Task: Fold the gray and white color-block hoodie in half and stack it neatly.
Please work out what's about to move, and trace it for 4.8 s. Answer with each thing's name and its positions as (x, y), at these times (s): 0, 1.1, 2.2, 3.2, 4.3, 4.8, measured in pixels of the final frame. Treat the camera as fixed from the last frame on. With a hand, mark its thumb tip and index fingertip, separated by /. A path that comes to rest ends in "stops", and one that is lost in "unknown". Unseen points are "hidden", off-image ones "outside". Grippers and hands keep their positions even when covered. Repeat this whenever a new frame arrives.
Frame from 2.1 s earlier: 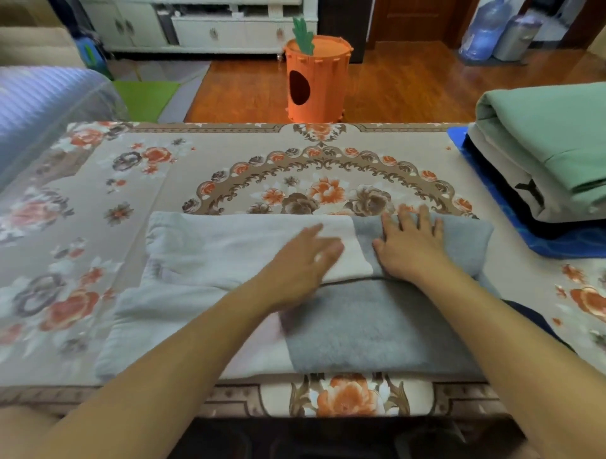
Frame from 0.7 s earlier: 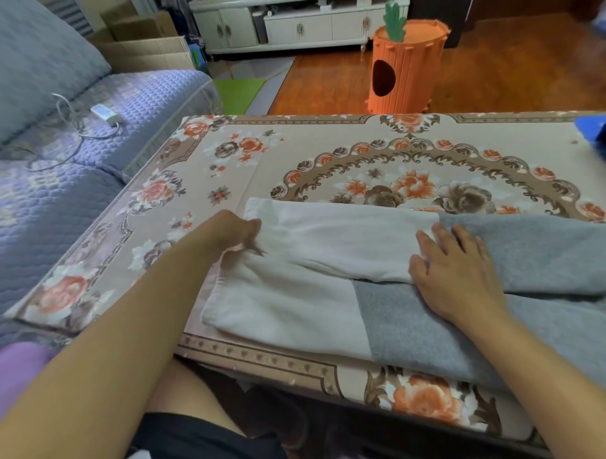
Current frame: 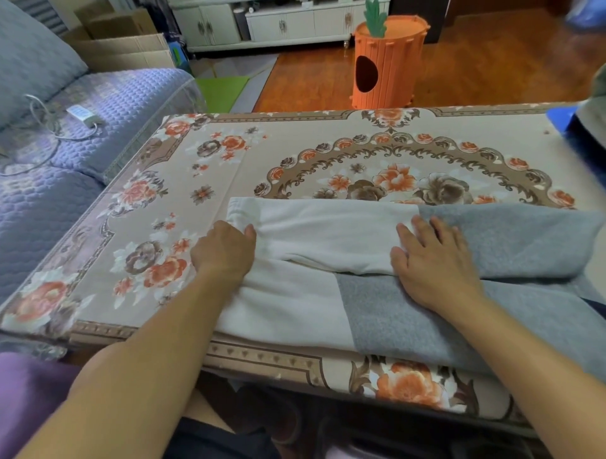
gray and white color-block hoodie: (388, 279) (380, 279) (434, 276) (453, 284) (443, 272) (460, 276)
left hand: (250, 224)/(222, 237) (235, 225)/(214, 232) (553, 255)/(517, 237) (445, 342)/(436, 286) (392, 282)/(380, 250) (392, 261)/(389, 263)
right hand: (397, 246)/(400, 222) (403, 276)/(396, 237) (530, 227)/(498, 238) (441, 227)/(447, 195) (465, 254)/(484, 209) (503, 267)/(493, 276)

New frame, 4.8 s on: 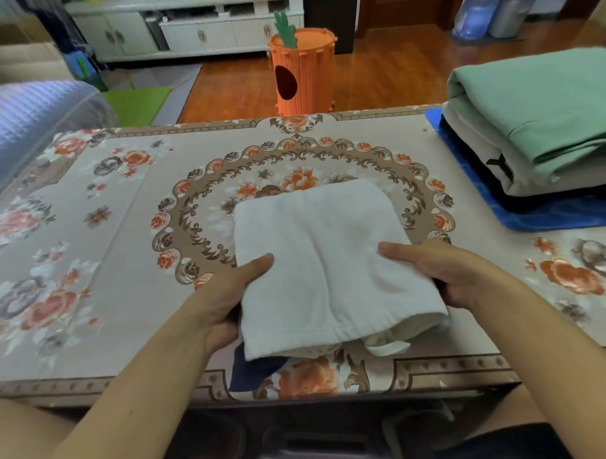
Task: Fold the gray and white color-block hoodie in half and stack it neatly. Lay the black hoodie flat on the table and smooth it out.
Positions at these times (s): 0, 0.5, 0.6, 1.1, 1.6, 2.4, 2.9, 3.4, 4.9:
gray and white color-block hoodie: (331, 267) (440, 189) (504, 119) (600, 86) (584, 105) outside stops
left hand: (278, 261)/(282, 263) (341, 180)/(347, 173) (397, 118)/(398, 117) (560, 85)/(553, 87) (575, 54)/(566, 38) (339, 147)/(342, 135) outside outside outside
right hand: (376, 252)/(374, 262) (470, 185)/(462, 174) (535, 118)/(530, 111) outside (581, 26)/(594, 10) (397, 96)/(392, 96) outside outside outside

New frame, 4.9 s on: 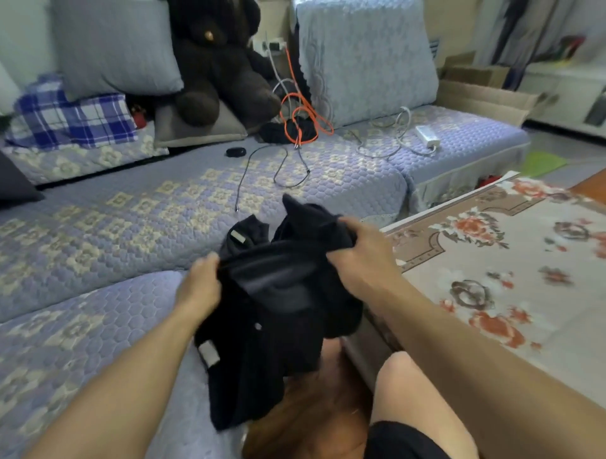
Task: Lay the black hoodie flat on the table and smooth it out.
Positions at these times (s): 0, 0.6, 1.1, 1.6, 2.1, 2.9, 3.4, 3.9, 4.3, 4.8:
black hoodie: (275, 303) outside outside outside outside outside outside outside outside outside
left hand: (214, 274)/(218, 270) outside outside outside outside outside outside (583, 261)/(565, 261) (547, 290)/(512, 264) (530, 258)/(493, 243)

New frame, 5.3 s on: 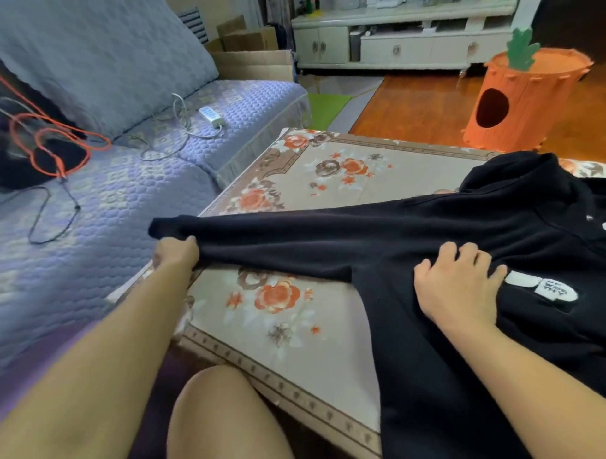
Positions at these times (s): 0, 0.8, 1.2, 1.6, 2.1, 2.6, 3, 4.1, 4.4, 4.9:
black hoodie: (483, 312) (496, 305) (495, 291) (483, 311) (461, 302) (453, 298) (464, 320) (492, 336) (495, 348) (472, 333)
left hand: (191, 236)/(172, 249) (275, 247)/(264, 226) (269, 244)/(254, 224) (305, 248)/(297, 231) (347, 256)/(337, 250) outside/(598, 389) outside (309, 340)/(290, 336) (405, 302)/(394, 270) (394, 240)/(384, 216)
right hand: (430, 269)/(454, 265) (430, 206)/(435, 197) (434, 186)/(424, 158) outside outside outside outside outside outside (578, 158)/(585, 181)

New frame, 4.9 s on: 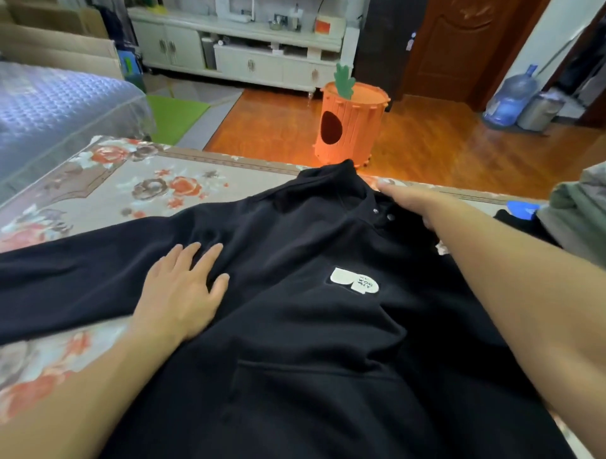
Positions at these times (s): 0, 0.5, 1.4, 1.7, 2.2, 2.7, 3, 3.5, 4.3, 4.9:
black hoodie: (327, 341) (328, 289) (311, 307) (310, 322) (310, 322) (294, 318) (301, 323) (294, 331) (310, 303) (324, 351)
left hand: (224, 273)/(214, 245) (167, 244)/(176, 228) outside (114, 296)/(121, 268) (299, 281)/(297, 249) (309, 293)/(303, 265) (288, 279)/(277, 241) (291, 286)/(293, 257) (417, 310)/(402, 277) (456, 365)/(434, 342)
right hand: (371, 179)/(381, 197) (360, 98)/(363, 73) (210, 264)/(220, 234) (212, 269)/(220, 239) (422, 292)/(410, 279) (530, 269)/(538, 270) (400, 299)/(379, 265) (340, 244)/(360, 220) outside outside

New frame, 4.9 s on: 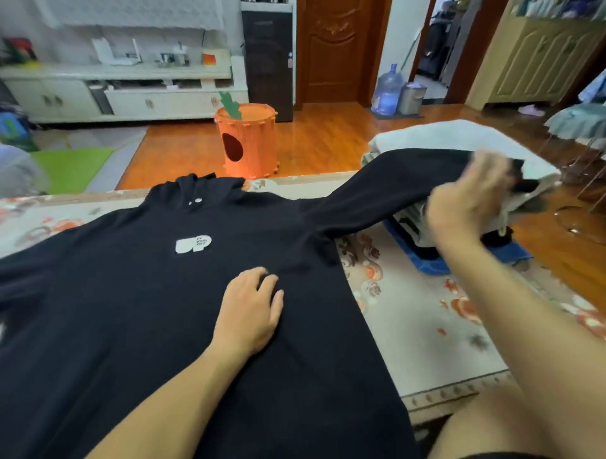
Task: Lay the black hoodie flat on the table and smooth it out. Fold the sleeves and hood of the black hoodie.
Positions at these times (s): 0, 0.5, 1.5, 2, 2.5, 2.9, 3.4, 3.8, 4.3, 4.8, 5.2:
black hoodie: (199, 317) (199, 328) (193, 334) (182, 326) (161, 300) (166, 295) (189, 282) (191, 279) (169, 260) (188, 268) (201, 259)
left hand: (280, 291)/(273, 283) outside (9, 374)/outside outside outside outside (114, 240)/(105, 226) (111, 239)/(102, 223) (110, 238)/(102, 222) (112, 239)/(104, 228) (186, 196)/(172, 162)
right hand: (459, 183)/(479, 157) (347, 322)/(347, 293) (265, 275)/(267, 251) (176, 261)/(184, 243) (60, 263)/(67, 246) (88, 247)/(99, 229) (235, 195)/(243, 182) (185, 165)/(198, 171) (203, 129)/(205, 132) (243, 203)/(247, 178) (253, 184)/(253, 168)

